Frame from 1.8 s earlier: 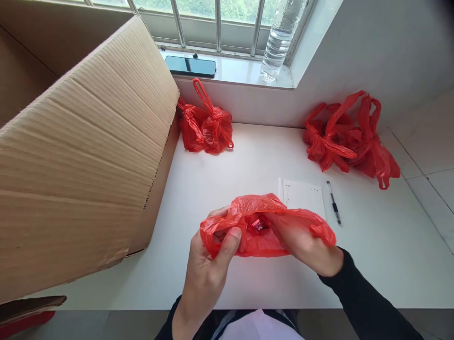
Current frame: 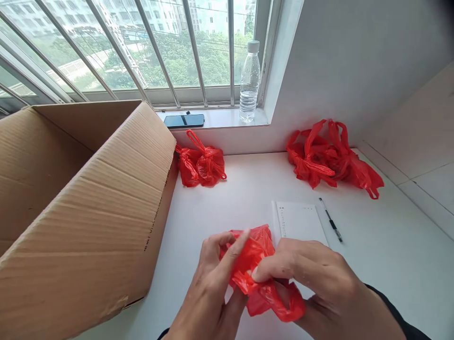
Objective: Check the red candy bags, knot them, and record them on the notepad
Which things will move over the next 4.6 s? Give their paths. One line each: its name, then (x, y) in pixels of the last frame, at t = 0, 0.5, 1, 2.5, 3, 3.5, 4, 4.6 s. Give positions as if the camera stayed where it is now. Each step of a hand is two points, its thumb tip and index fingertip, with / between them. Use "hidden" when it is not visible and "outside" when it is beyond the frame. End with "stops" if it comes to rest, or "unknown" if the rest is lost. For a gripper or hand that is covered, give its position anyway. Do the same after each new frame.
red plastic candy bag: (258, 271) (263, 269) (245, 276) (244, 272) (243, 272) (248, 240) (233, 159) (233, 159)
red plastic candy bag: (310, 166) (310, 166) (310, 166) (310, 166) (310, 166) (310, 166) (310, 166) (308, 157)
left hand: (246, 278)/(254, 240) (257, 266)/(248, 244) unknown
right hand: (274, 277)/(260, 284) (287, 266)/(277, 254) (260, 264)/(251, 251) (254, 264)/(252, 260) (242, 269)/(237, 262) (276, 249)/(274, 234) unknown

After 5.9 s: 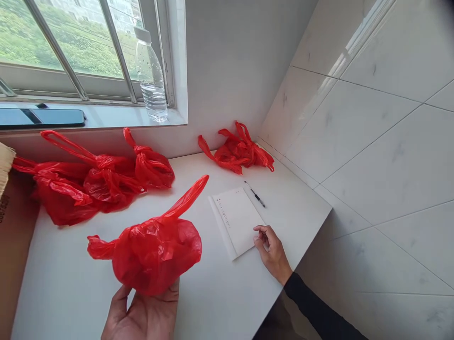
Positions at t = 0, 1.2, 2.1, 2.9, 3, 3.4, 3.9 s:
red plastic candy bag: (156, 253) (189, 261) (210, 270) (227, 277) (228, 275) (223, 269) (229, 277)
left hand: (131, 281)/(138, 259) (163, 305)/(165, 276) (182, 276)/(187, 266) (207, 281)/(212, 286) (209, 280)/(214, 284) (193, 274)/(195, 279) (205, 267)/(207, 272)
right hand: (256, 237)/(254, 231) (289, 246)/(281, 229) (226, 244)/(223, 250) (249, 250)/(246, 247) (246, 257)/(242, 247) (250, 241)/(250, 244) (255, 244)/(256, 254)

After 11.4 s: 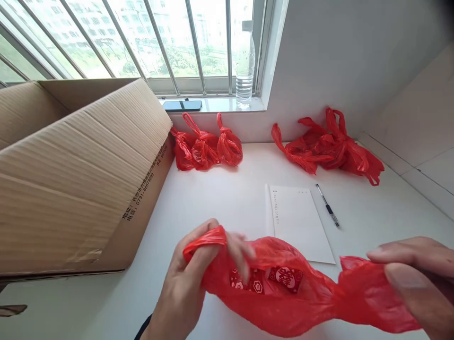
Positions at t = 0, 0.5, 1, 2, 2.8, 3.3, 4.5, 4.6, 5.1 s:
red plastic candy bag: (273, 288) (298, 307) (272, 285) (272, 290) (259, 270) (257, 274) (225, 233) (199, 202) (181, 175)
left hand: (225, 231)/(228, 267) (279, 262)/(299, 270) (332, 324)/outside (250, 266)/(283, 255) (213, 261)/(220, 270) (253, 271)/(264, 240) (209, 215)/(206, 215) (185, 193)/(183, 193) (192, 190)/(187, 177)

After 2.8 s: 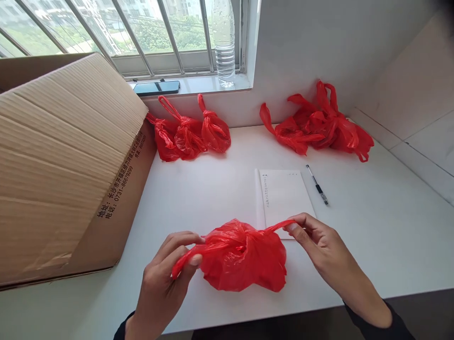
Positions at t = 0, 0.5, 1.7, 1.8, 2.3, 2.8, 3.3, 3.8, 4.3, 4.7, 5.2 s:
red plastic candy bag: (243, 258) (243, 260) (210, 224) (181, 194) (161, 167) (159, 174) stops
red plastic candy bag: (292, 134) (292, 134) (292, 134) (292, 134) (292, 134) (292, 134) (285, 131) (224, 208) (229, 214) (234, 218) (234, 231)
left hand: (197, 254)/(204, 262) (241, 257)/(250, 226) (190, 207)/(188, 207) (163, 186)/(161, 186) (176, 182)/(168, 169) (215, 197)/(216, 184) (221, 197)/(227, 195) (219, 197)/(226, 194) (232, 208)/(232, 212) (235, 205)/(238, 197) (242, 210)/(238, 215)
right hand: (287, 221)/(282, 231) (260, 246)/(252, 234) (303, 229)/(296, 220) (303, 231)/(297, 222) (300, 227)/(294, 223) (291, 158)/(288, 150) (282, 138)/(276, 136) (250, 189)/(243, 187) (245, 193)/(243, 199) (246, 196)/(243, 199) (245, 201)/(243, 195)

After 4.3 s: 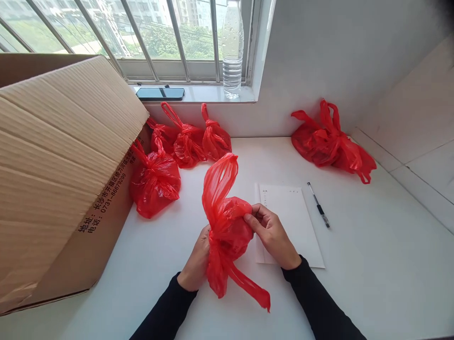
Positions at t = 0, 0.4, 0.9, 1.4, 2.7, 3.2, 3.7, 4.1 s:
red plastic candy bag: (228, 238) (233, 243) (233, 258) (236, 252) (231, 246) (229, 245) (230, 247) (232, 247)
left hand: (231, 231)/(231, 233) (235, 228)/(238, 217) (242, 234)/(237, 238) (238, 232)/(245, 225) (229, 223)/(231, 244) (233, 230)/(234, 220) (237, 234)/(238, 224) (235, 229)/(239, 228)
right hand: (247, 215)/(244, 220) (247, 218)/(243, 220) (246, 223)/(243, 215) (250, 219)/(243, 217) (248, 221)/(245, 222) (245, 234)/(236, 219) (246, 224)/(241, 223) (248, 223)/(243, 217)

